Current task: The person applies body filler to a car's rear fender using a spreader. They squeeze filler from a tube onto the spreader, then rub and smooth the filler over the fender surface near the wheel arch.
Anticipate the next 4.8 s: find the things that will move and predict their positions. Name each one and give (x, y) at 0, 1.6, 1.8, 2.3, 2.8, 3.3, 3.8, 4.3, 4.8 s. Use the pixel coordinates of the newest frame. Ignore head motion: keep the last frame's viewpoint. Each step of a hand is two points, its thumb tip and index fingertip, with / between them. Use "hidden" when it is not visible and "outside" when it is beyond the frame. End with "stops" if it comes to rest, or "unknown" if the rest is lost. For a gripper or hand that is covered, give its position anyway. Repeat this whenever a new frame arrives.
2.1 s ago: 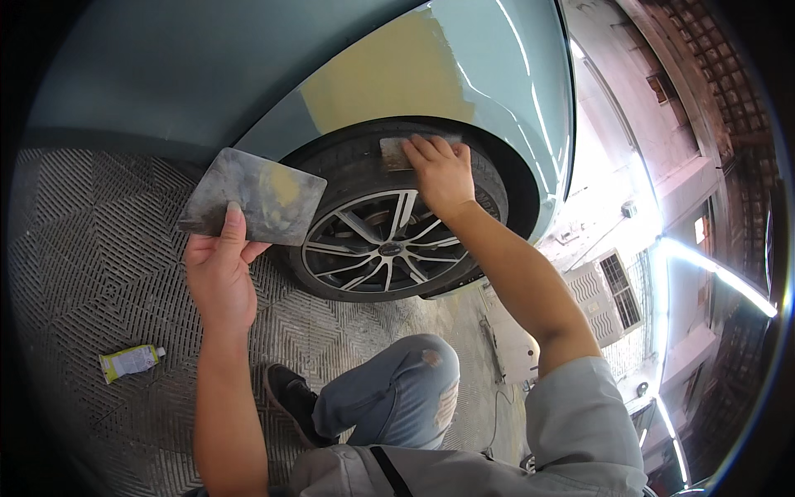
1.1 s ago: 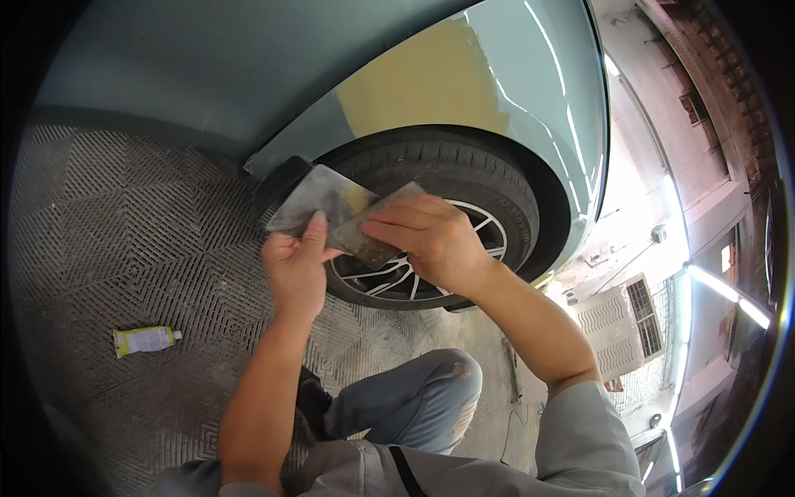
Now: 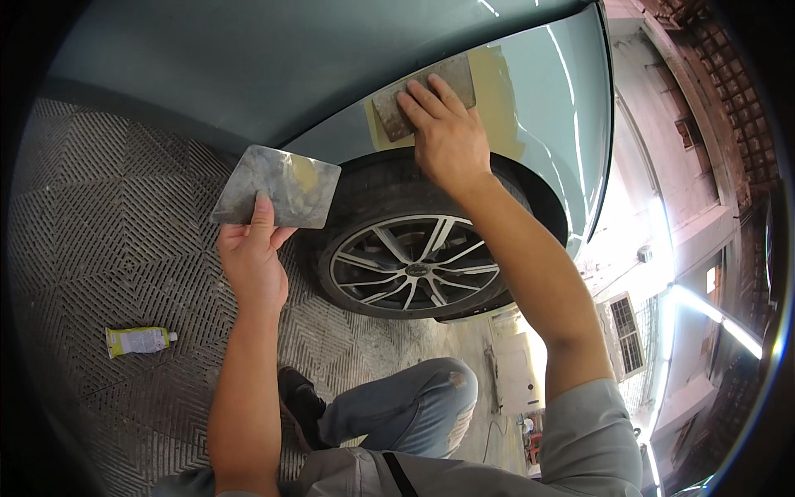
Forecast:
metal scraper plate with yellow filler blob: (277, 188) (272, 195) (269, 194) (263, 195) (270, 196) (270, 195) (260, 196) (345, 240) (343, 224)
metal spreader with dark stained grip edge: (424, 97) (409, 104) (409, 110) (436, 184) (400, 116) (398, 107) (412, 163) (426, 211) (400, 227)
left hand: (260, 195)/(269, 187) (251, 202)/(260, 191) (249, 202)/(257, 191) (241, 203)/(252, 194) (248, 201)/(260, 192) (250, 201)/(259, 192) (235, 203)/(247, 193) (323, 232)/(333, 225) (340, 233)/(347, 224)
right hand: (423, 126)/(406, 97) (410, 134)/(390, 102) (407, 139)/(389, 106) (423, 205)/(416, 170) (392, 146)/(381, 114) (398, 139)/(378, 107) (406, 191)/(395, 159) (436, 216)/(419, 210) (427, 252)/(397, 229)

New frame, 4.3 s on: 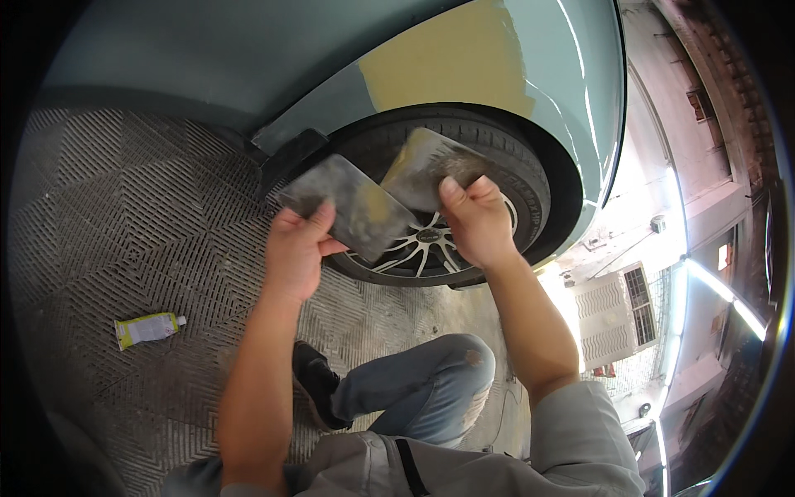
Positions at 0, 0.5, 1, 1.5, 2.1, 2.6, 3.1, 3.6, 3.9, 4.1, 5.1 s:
metal scraper plate with yellow filler blob: (348, 206) (345, 190) (293, 170) (296, 169) (293, 173) (350, 201) (329, 186) (319, 183) (322, 212) (277, 204) (127, 278)
metal spreader with dark stained grip edge: (432, 171) (405, 190) (461, 71) (441, 44) (448, 99) (444, 176) (454, 74) (448, 118) (411, 197) (369, 227) (340, 146)
left hand: (324, 199)/(335, 192) (341, 199)/(349, 190) (276, 180)/(284, 171) (279, 180)/(287, 171) (274, 181)/(283, 172) (326, 196)/(337, 184) (304, 183)/(314, 172) (292, 182)/(303, 170) (300, 206)/(307, 196) (249, 206)/(258, 190) (104, 292)/(106, 280)
right hand: (442, 176)/(424, 171) (436, 215)/(402, 191) (462, 103)/(441, 70) (444, 71)/(418, 43) (444, 129)/(429, 97) (450, 183)/(427, 169) (459, 104)/(437, 69) (444, 146)/(430, 115) (417, 205)/(396, 196) (359, 234)/(346, 219) (349, 137)/(343, 136)

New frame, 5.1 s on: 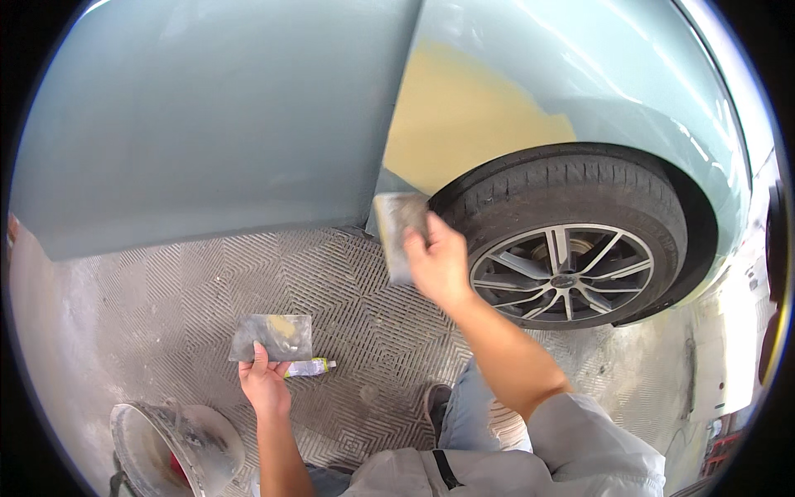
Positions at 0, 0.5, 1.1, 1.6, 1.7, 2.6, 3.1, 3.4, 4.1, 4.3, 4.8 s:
metal scraper plate with yellow filler blob: (272, 338) (277, 336) (281, 334) (281, 338) (280, 339) (304, 332) (277, 330) (273, 332) (279, 334) (281, 335) (286, 335)
metal spreader with dark stained grip edge: (404, 236) (444, 92) (425, 257) (581, 162) (552, 156) (351, 329) (516, 178) (506, 169) (484, 164) (464, 180) (465, 173)
left hand: (254, 345)/(257, 338) (255, 340)/(260, 331) (258, 338)/(261, 329) (258, 343)/(260, 330) (257, 342)/(259, 331) (288, 342)/(290, 349) (262, 340)/(268, 338) (257, 341)/(262, 338) (263, 341)/(268, 340) (264, 341)/(269, 345) (269, 343)/(275, 339)
right hand: (407, 228)/(407, 225) (446, 75)/(460, 85) (435, 251)/(446, 259) (569, 182)/(580, 169) (537, 181)/(550, 164) (377, 352)/(349, 347) (506, 193)/(520, 178) (496, 182)/(513, 166) (463, 181)/(490, 158) (454, 189)/(476, 172) (449, 186)/(476, 163)

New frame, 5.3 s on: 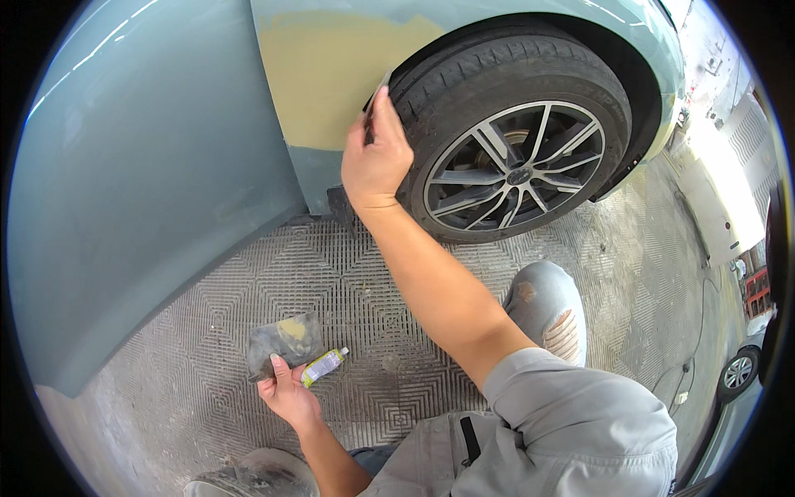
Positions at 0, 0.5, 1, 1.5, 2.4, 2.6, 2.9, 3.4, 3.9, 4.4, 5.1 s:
metal scraper plate with yellow filler blob: (284, 344) (287, 344) (288, 342) (286, 338) (288, 337) (310, 327) (283, 326) (286, 329) (302, 328) (291, 327) (425, 278)
metal spreader with dark stained grip edge: (375, 99) (401, 94) (385, 140) (419, 77) (350, 152) (344, 228) (363, 255) (369, 128) (363, 289) (368, 267) (498, 276)
left hand: (272, 359)/(276, 353) (273, 356)/(277, 352) (273, 356)/(277, 349) (271, 351)/(275, 346) (272, 350)/(278, 352) (292, 338)/(292, 328) (263, 342)/(262, 329) (267, 346)/(267, 334) (284, 338)/(284, 327) (275, 339)/(275, 326) (404, 279)/(411, 269)
right hand: (362, 119)/(384, 88) (391, 118)/(411, 90) (392, 160)/(396, 137) (409, 104)/(402, 67) (374, 168)/(355, 145) (362, 239)/(350, 224) (369, 265)/(357, 259) (372, 146)/(378, 124) (367, 293)/(361, 289) (384, 267)/(380, 260) (493, 263)/(482, 263)

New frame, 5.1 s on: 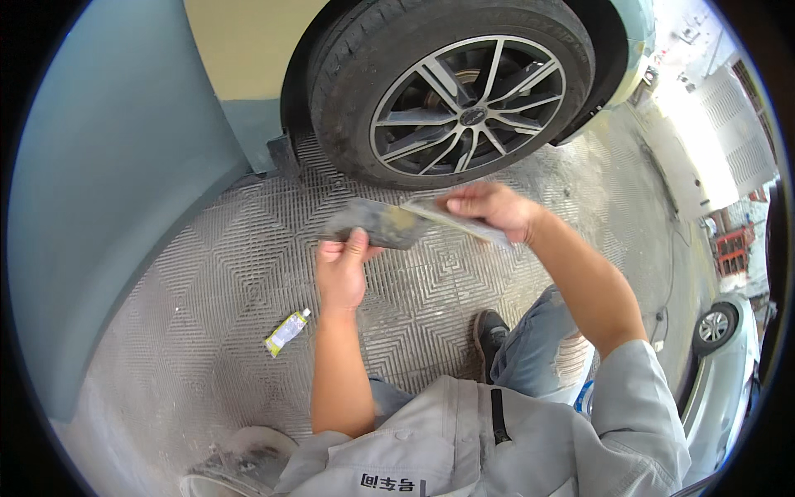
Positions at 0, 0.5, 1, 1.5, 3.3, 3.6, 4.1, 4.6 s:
metal scraper plate with yellow filler blob: (375, 224) (415, 248) (375, 219) (374, 244) (339, 249) (372, 262) (380, 263) (380, 272)
metal spreader with dark stained grip edge: (455, 217) (419, 221) (451, 184) (436, 210) (433, 207) (417, 243) (426, 235) (428, 242)
left hand: (352, 227)/(359, 215) (405, 240)/(418, 233) (364, 228)/(368, 221) (397, 250)/(387, 237) (356, 258)/(355, 252) (404, 269)/(395, 259) (405, 269)/(401, 269) (408, 278)/(398, 284)
right hand: (448, 203)/(436, 205) (428, 202)/(421, 192) (468, 172)/(457, 163) (432, 205)/(440, 191) (438, 204)/(439, 196) (422, 226)/(427, 210) (430, 228)/(442, 204) (428, 238)/(442, 217)

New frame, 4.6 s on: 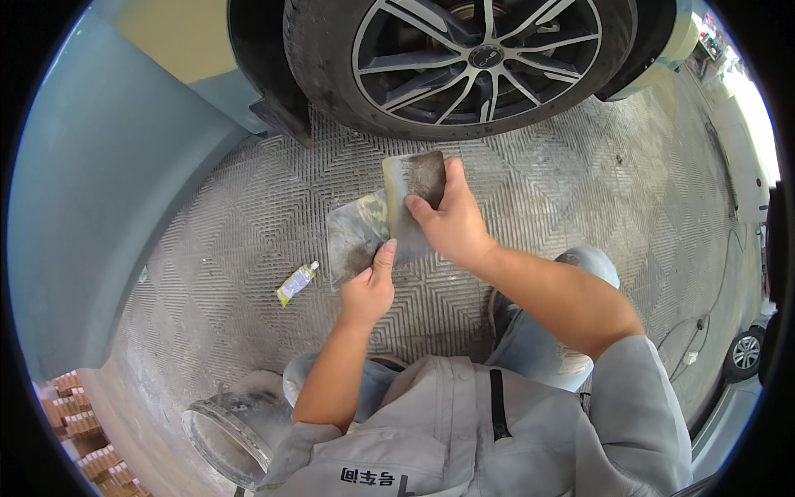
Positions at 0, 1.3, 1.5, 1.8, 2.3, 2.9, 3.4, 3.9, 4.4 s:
metal spreader with dark stained grip edge: (415, 204) (427, 177) (417, 191) (412, 196) (407, 199) (398, 212) (425, 195) (400, 222) (409, 224)
left hand: (388, 244)/(386, 248) (372, 236)/(388, 222) (379, 240)/(387, 225) (386, 245)/(390, 229) (390, 245)/(393, 233) (385, 240)/(391, 233) (387, 241)/(395, 240) (390, 245)/(389, 233) (408, 250)/(415, 237)
right hand: (413, 199)/(435, 175) (417, 172)/(432, 148) (419, 181)/(438, 155) (416, 185)/(436, 156) (417, 188)/(441, 158) (413, 201)/(434, 170) (423, 195)/(442, 167) (413, 207)/(430, 175) (410, 226)/(422, 195)

